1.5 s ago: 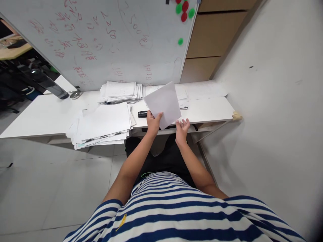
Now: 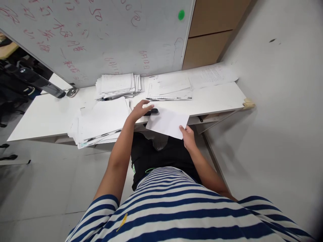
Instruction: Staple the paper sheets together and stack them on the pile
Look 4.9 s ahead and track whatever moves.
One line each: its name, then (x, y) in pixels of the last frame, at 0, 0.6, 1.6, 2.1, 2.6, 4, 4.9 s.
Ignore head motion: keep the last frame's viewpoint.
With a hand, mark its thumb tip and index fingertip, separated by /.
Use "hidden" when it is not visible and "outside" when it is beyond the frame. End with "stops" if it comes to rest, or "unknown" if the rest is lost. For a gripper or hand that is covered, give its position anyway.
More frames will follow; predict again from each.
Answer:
paper sheets with blank white back: (168, 122) (170, 120) (169, 120) (169, 120) (169, 122) (171, 117) (186, 109)
left hand: (153, 107)/(151, 103) (162, 102)/(159, 104) (164, 101)/(160, 104) (162, 101)/(158, 104) (163, 100)/(159, 103) (162, 99)/(158, 104) (155, 112)/(152, 109)
right hand: (180, 126)/(179, 124) (183, 124)/(182, 124) (182, 128)/(180, 131) (182, 129)/(180, 132) (180, 132)/(178, 134) (186, 123)/(184, 125) (206, 116)/(205, 117)

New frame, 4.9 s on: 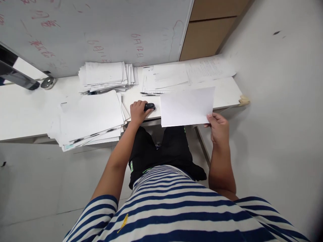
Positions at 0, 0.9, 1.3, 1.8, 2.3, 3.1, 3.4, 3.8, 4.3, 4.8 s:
black stapler: (146, 107) (146, 107) (145, 106) (145, 106) (145, 106) (145, 106) (143, 105) (137, 107) stops
paper sheets with blank white back: (187, 108) (103, 74) stops
printed paper sheets with QR code: (171, 75) (171, 75) (171, 75) (163, 74) (162, 76) (164, 77) (167, 60) (165, 101) (164, 95) (164, 94)
left hand: (151, 109)/(147, 105) (151, 108)/(146, 104) (151, 107)/(145, 103) (150, 107)/(145, 103) (150, 107)/(145, 103) (150, 107)/(145, 103) (148, 106)/(143, 101) (153, 104)/(150, 96) (154, 97)/(155, 98) (156, 102)/(155, 101)
right hand: (206, 115)/(205, 115) (126, 74)/(130, 75) (158, 87)/(165, 79) (164, 75)/(167, 64) (161, 78)/(164, 75) (165, 75)/(167, 74) (164, 70)/(166, 70) (176, 93)/(169, 94) (179, 97)/(175, 95) (178, 101)/(173, 98)

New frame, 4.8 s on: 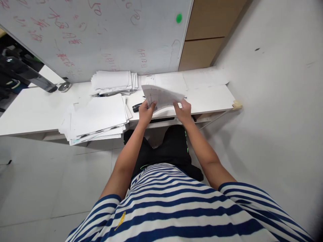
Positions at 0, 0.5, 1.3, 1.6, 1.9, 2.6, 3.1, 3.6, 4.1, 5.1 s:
printed paper sheets with QR code: (164, 97) (163, 97) (164, 99) (165, 98) (167, 107) (176, 115) (166, 116) (166, 116) (160, 115) (160, 116)
left hand: (156, 102)/(155, 102) (156, 105)/(156, 106) (157, 108)/(156, 107) (157, 108)/(156, 107) (165, 113)/(163, 112) (146, 109)/(145, 105) (146, 111)/(145, 106) (146, 111)/(145, 107) (147, 111)/(145, 104) (153, 93)/(153, 93)
right hand: (174, 102)/(171, 100) (172, 101)/(174, 94) (171, 104)/(174, 100) (172, 108)/(175, 105) (175, 116)/(174, 116) (188, 123)/(186, 121) (178, 120)/(176, 120) (180, 120)/(178, 118) (171, 116)/(169, 114) (169, 120)/(168, 119)

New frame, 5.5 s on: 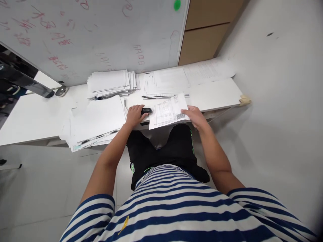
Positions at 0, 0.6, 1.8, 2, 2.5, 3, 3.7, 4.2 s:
printed paper sheets with QR code: (169, 111) (175, 107) (103, 82) stops
right hand: (180, 111)/(179, 111) (188, 111)/(187, 112) (159, 87)/(166, 79) (161, 87)/(168, 82) (166, 83)/(171, 76) (170, 85)/(170, 81) (165, 85)/(167, 80) (166, 80)/(168, 82)

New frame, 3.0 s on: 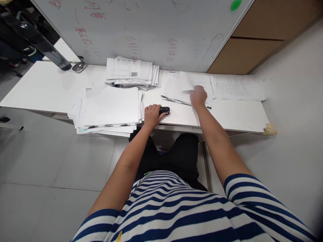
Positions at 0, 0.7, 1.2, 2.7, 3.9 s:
black stapler: (161, 110) (161, 110) (160, 109) (154, 110) (158, 109)
paper sheets with printed tables: (190, 83) (190, 84) (192, 82) (185, 97) (192, 125)
left hand: (166, 112)/(161, 108) (167, 113)/(161, 108) (165, 111)/(160, 106) (179, 101)/(174, 99) (170, 111)/(164, 102)
right hand: (194, 90)/(195, 86) (188, 89)/(192, 84) (193, 84)/(193, 86) (194, 110)/(192, 107) (198, 136)/(198, 133)

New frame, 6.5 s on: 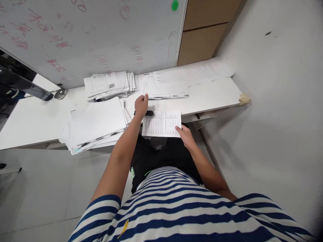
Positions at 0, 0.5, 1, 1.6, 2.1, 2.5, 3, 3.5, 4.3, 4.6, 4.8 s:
black stapler: (145, 114) (145, 114) (147, 112) (144, 114) (145, 113) (145, 112) (145, 111) (145, 112) (145, 112) (142, 110) (139, 109)
paper sheets with printed tables: (162, 124) (170, 123) (177, 116) (110, 85) (107, 83) stops
white paper sheets with faint print: (171, 81) (171, 81) (171, 81) (171, 81) (171, 81) (171, 81) (165, 81) (160, 88) (160, 86) (158, 82) (163, 84)
left hand: (147, 94)/(146, 103) (141, 107)/(141, 114) (150, 115)/(145, 111) (151, 115)/(144, 113) (149, 113)/(142, 112) (149, 113)/(142, 112) (149, 113)/(142, 112) (149, 113)/(143, 112) (149, 113)/(143, 112) (146, 111)/(140, 110) (149, 110)/(136, 103)
right hand: (175, 126)/(174, 126) (184, 122)/(183, 123) (193, 122)/(192, 122) (125, 83)/(125, 86) (156, 88)/(159, 82) (162, 89)/(169, 85) (168, 89)/(165, 90) (165, 90)/(165, 90) (164, 91)/(164, 91) (167, 87)/(167, 93) (177, 92)/(178, 100)

